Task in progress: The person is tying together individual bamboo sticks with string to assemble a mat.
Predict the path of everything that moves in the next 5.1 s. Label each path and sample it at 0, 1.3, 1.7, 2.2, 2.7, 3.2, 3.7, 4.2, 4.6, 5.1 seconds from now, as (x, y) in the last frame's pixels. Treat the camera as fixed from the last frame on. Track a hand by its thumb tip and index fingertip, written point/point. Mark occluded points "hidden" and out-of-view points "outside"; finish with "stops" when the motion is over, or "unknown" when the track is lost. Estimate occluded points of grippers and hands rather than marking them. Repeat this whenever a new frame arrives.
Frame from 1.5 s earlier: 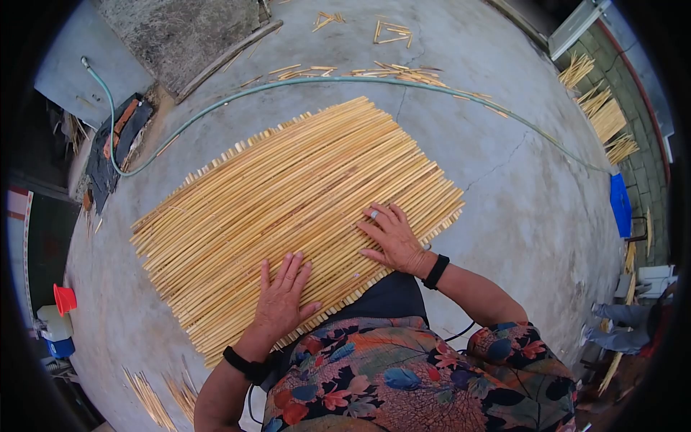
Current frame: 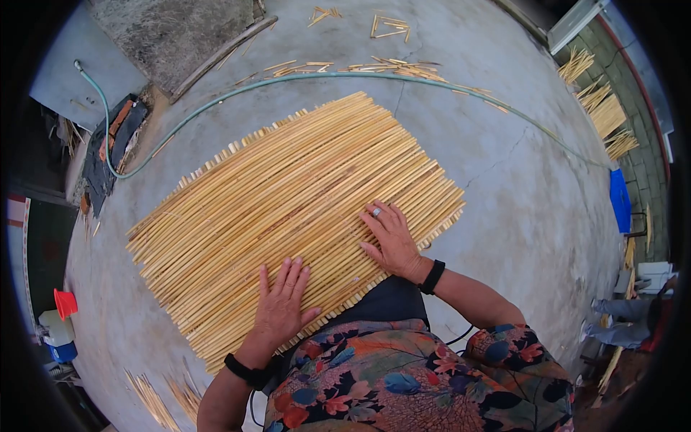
bamboo stick mat: (294, 214) (263, 243) (266, 240) (274, 243) (279, 240) (273, 243) (261, 253) (258, 267) (265, 270) (281, 250)
right hand: (363, 243)/(363, 211) (340, 255)/(332, 219) (354, 301)/(331, 259) (363, 300)/(328, 267) (364, 295)/(329, 264) (365, 290)/(330, 265) (353, 288)/(319, 282) (353, 286)/(319, 281) (365, 290)/(334, 270) (387, 271)/(365, 252)

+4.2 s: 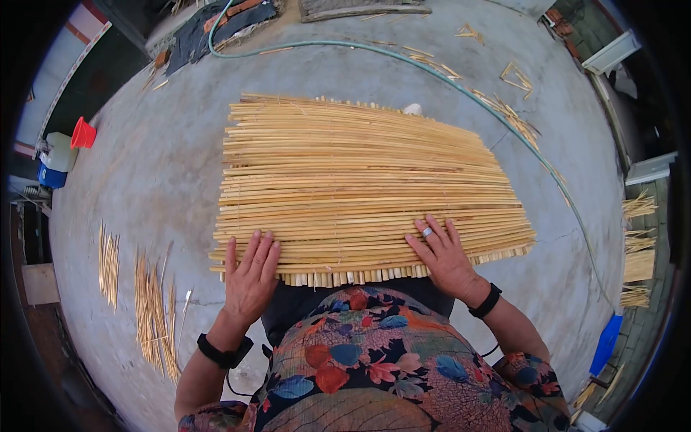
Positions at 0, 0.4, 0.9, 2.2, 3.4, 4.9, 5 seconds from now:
bamboo stick mat: (365, 190) (373, 196) (393, 189) (423, 198) (456, 126) (364, 137) (365, 137)
left hand: (272, 274)/(276, 242) (268, 265)/(276, 240) (264, 267)/(276, 241) (361, 251)/(377, 229) (362, 132)/(358, 111) (322, 149)/(312, 136) (324, 145)/(315, 134)
right hand: (430, 257)/(409, 234) (436, 266)/(430, 231) (456, 262)/(455, 233) (455, 301)/(454, 289) (408, 133)/(403, 129) (352, 162)/(346, 163) (349, 164)/(344, 165)

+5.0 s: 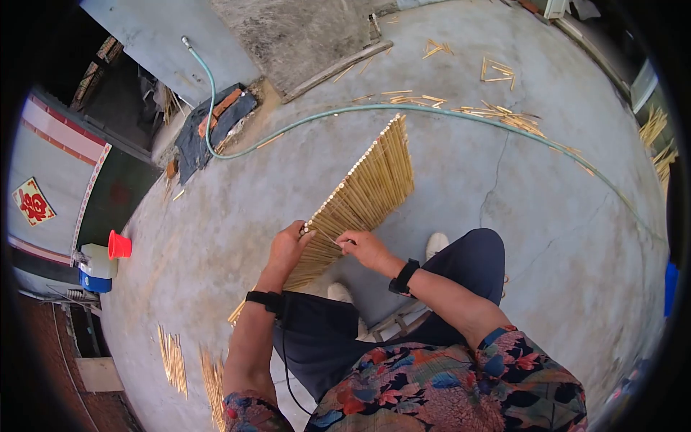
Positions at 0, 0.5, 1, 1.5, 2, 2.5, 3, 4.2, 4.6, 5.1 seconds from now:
metal needle: (345, 241) (365, 242) (444, 212) (504, 219) (530, 190) (520, 145) (394, 175) (316, 233) stops
thin pinkish-white string: (327, 234) (336, 235) (372, 220) (400, 222) (412, 209) (402, 188) (367, 230) hidden hidden hidden
right hand: (340, 240)/(338, 241) (360, 243)/(360, 243) (437, 215)/(438, 214) (502, 218)/(503, 215) (524, 189)/(525, 190) (518, 142)/(520, 131) (393, 169)/(399, 140) (328, 240)/(322, 231) stops

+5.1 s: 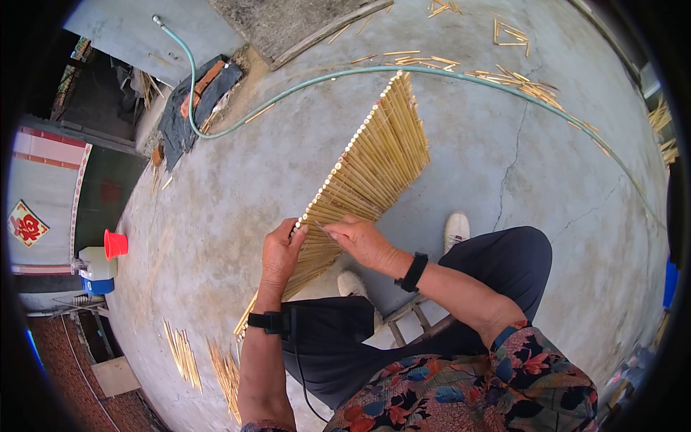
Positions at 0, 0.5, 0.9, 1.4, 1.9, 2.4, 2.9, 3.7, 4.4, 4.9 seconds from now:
bamboo stick mat: (355, 192) (356, 193) (356, 193) (357, 204) (349, 239) (349, 243) (342, 247) (328, 219) (332, 219) (327, 231)
metal needle: (320, 227) (320, 227) (320, 228) (329, 239) hidden hidden hidden (329, 233) (330, 237) (340, 247)
right hand: (334, 234)/(326, 226) (334, 234)/(326, 225) (334, 235)/(326, 226) (339, 249)/(333, 242) (366, 277)/(358, 267) (364, 288)/(359, 281) (369, 298)/(361, 288) (336, 239)/(330, 232) (339, 238)/(329, 232) (344, 251)/(340, 245)

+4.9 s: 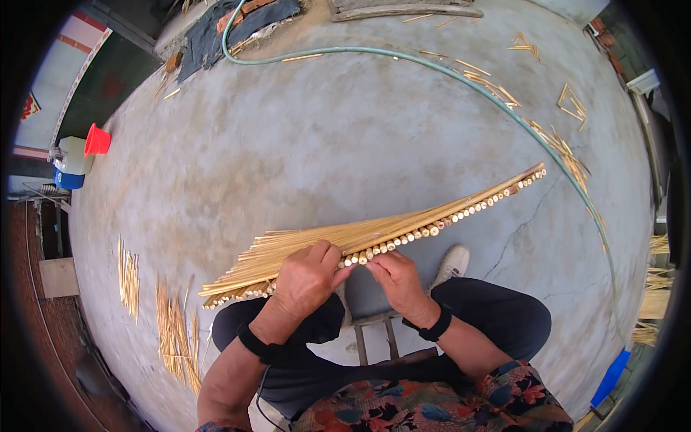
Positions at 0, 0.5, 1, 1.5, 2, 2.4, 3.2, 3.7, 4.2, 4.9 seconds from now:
bamboo stick mat: (358, 238) (358, 241) (358, 242) (355, 242) (352, 263) (353, 264) (364, 256) (361, 254) (348, 256) (316, 380)
metal needle: (365, 259) (370, 273) hidden hidden hidden hidden hidden hidden (372, 286) (348, 417)
left hand: (349, 265)/(334, 258) (348, 274)/(337, 255) (348, 283)/(340, 262) (344, 290)/(339, 261) (347, 319)/(341, 301) (338, 312)/(335, 303) (338, 314)/(338, 282) (343, 309)/(341, 278) (346, 282)/(338, 267) (341, 412)/(341, 404)
right hand: (369, 265)/(367, 256) (383, 278)/(375, 272) (380, 285)/(374, 278) (376, 283)/(372, 278) (383, 325)/(378, 315) (379, 340)/(374, 332) (377, 318)/(373, 321) (371, 288)/(362, 290) (370, 276)/(357, 270) (383, 429)/(388, 415)

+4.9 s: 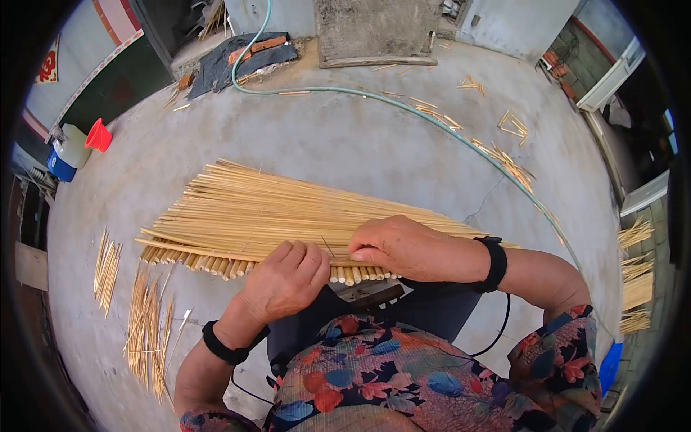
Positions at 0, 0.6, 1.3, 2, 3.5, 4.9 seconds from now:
bamboo stick mat: (302, 221) (293, 223) (282, 234) (278, 223) (317, 195) (309, 230)
metal needle: (327, 246) (321, 275) (299, 75) hidden hidden (515, 155)
thin pinkish-white string: hidden hidden (300, 250) (323, 270) (355, 260) (405, 246)
left hand: (319, 278)/(320, 256) (320, 295)/(320, 277) (305, 294)/(303, 276) (305, 294)/(305, 278) (295, 308)/(316, 281) (291, 302)/(297, 289)
right hand: (357, 256)/(360, 252) (323, 282)/(333, 274) (274, 31)/(277, 73) (318, 260)/(305, 251) (271, 316)/(281, 318) (513, 158)/(516, 157)

